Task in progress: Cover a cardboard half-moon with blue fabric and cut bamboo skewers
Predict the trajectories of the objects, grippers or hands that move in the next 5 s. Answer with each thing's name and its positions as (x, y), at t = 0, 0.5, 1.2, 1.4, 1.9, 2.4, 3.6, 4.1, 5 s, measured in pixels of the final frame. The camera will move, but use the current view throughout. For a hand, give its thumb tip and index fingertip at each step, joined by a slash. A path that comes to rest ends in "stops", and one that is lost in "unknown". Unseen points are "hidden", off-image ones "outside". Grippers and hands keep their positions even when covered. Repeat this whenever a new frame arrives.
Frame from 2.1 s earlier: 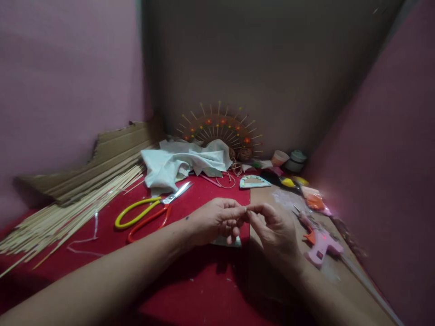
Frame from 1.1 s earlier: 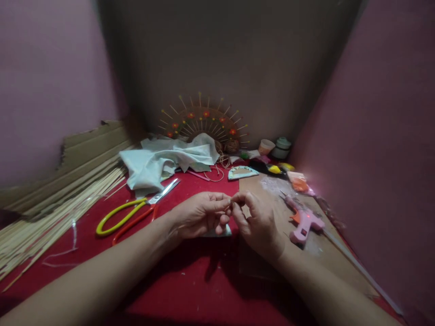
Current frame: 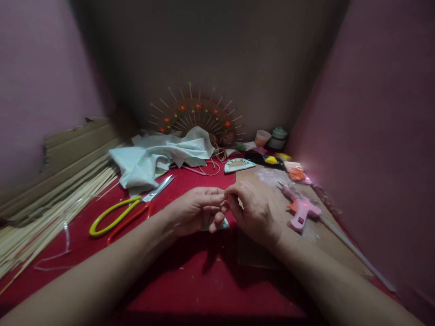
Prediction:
left hand: (227, 197)/(229, 203) (228, 193)/(223, 192) (222, 187)/(218, 188) (223, 189)/(220, 191) (223, 196)/(219, 202) (224, 195)/(221, 200) (226, 208)/(223, 216) (226, 202)/(220, 207) (164, 264)/(141, 289)
right hand: (230, 195)/(226, 200) (228, 196)/(224, 201) (230, 191)/(223, 190) (225, 195)/(220, 196) (228, 199)/(226, 206) (228, 198)/(226, 194) (231, 200)/(226, 208) (230, 200)/(220, 203) (226, 200)/(227, 194)

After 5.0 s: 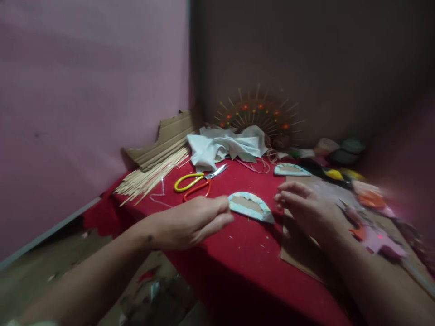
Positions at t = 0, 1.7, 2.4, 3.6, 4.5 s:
small bunch of long bamboo skewers: hidden hidden (312, 169) (296, 182) (316, 172)
right hand: (280, 194)/(281, 190) (277, 194)/(279, 194) (294, 178)/(283, 179) (288, 182)/(280, 181) (291, 181)/(285, 179)

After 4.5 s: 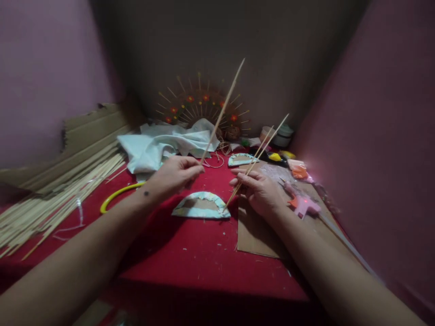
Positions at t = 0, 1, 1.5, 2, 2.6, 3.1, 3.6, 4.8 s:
small bunch of long bamboo skewers: (256, 161) (247, 171) (251, 175) (250, 164) (251, 155) (255, 147) (260, 148) (245, 152)
single long bamboo skewer: (222, 112) (111, 150) (100, 162) hidden hidden hidden hidden hidden
short bamboo skewer piece: hidden hidden hidden hidden (86, 177) (124, 167) (166, 156) (214, 126)
left hand: (205, 171)/(199, 179) (107, 181)/(102, 186) (95, 176)/(95, 167) unknown
right hand: (238, 174)/(233, 172) (239, 176)/(235, 175) (243, 175)/(240, 174) (237, 177)/(235, 175) (234, 183)/(231, 180) (234, 181)/(230, 178) stops

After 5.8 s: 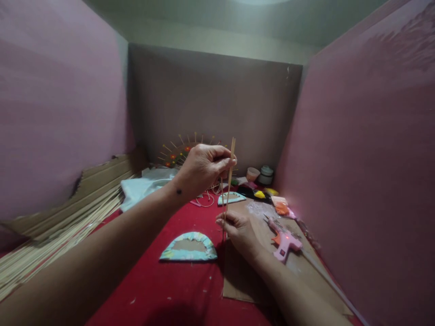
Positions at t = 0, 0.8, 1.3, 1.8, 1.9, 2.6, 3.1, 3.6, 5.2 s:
scissors with yellow and red handles: (135, 242) (135, 242) (135, 242) (135, 242) (135, 242) (135, 242) hidden hidden (155, 237)
small bunch of long bamboo skewers: (228, 190) (228, 192) (228, 193) (226, 193) (226, 194) (209, 197) (213, 221) (212, 222) (223, 227)
short bamboo skewer piece: (232, 154) (233, 154) (232, 154) (230, 154) (228, 153) (192, 158) (197, 180) (191, 182) (180, 209)
left hand: (236, 162)/(236, 167) (237, 163)/(235, 169) (236, 164)/(233, 171) (233, 162)/(229, 171) (231, 160)/(227, 169) (199, 160)/(195, 163) (203, 181)/(201, 187) (199, 183)/(198, 188) (162, 245)/(171, 237)
right hand: (218, 220)/(217, 225) (218, 220)/(217, 225) (218, 220)/(217, 225) (218, 220)/(215, 222) (218, 220)/(215, 222) (216, 228)/(218, 219) (204, 208)/(206, 218) (204, 209)/(203, 217) (218, 211)/(215, 218)

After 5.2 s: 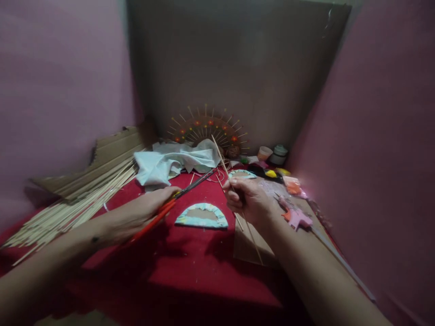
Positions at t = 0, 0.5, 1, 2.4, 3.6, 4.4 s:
scissors with yellow and red handles: (170, 201) (182, 202) (193, 203) hidden (157, 195) (163, 195)
small bunch of long bamboo skewers: (236, 197) (235, 198) (233, 200) (224, 212) (231, 211) (234, 217)
right hand: (231, 183)/(228, 188) (230, 184)/(224, 192) (226, 189)/(222, 195) (207, 195)/(207, 198) (216, 188)/(214, 188) (217, 193)/(214, 195)

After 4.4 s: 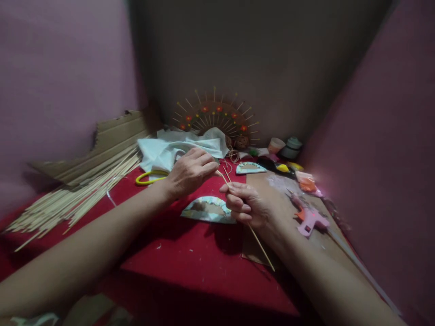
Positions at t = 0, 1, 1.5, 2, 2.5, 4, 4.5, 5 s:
scissors with yellow and red handles: (154, 178) (154, 178) (154, 178) (154, 178) (154, 178) (154, 178) (154, 178) (170, 184)
small bunch of long bamboo skewers: (244, 216) (246, 198) (237, 197) (244, 180) (247, 185) (250, 181) (258, 178) (245, 213)
left hand: (220, 174)/(213, 172) (210, 176)/(214, 175) (230, 179)/(226, 190) (246, 191)/(240, 202) (243, 205)/(246, 210) (236, 216)/(231, 222) (237, 212)/(235, 212) (167, 189)/(170, 186)
right hand: (226, 188)/(223, 190) (239, 196)/(243, 197) (232, 195)/(236, 200) (258, 162)/(251, 169) (251, 172)/(239, 173) (253, 174)/(241, 179) (257, 165)/(254, 175) (232, 184)/(231, 190)

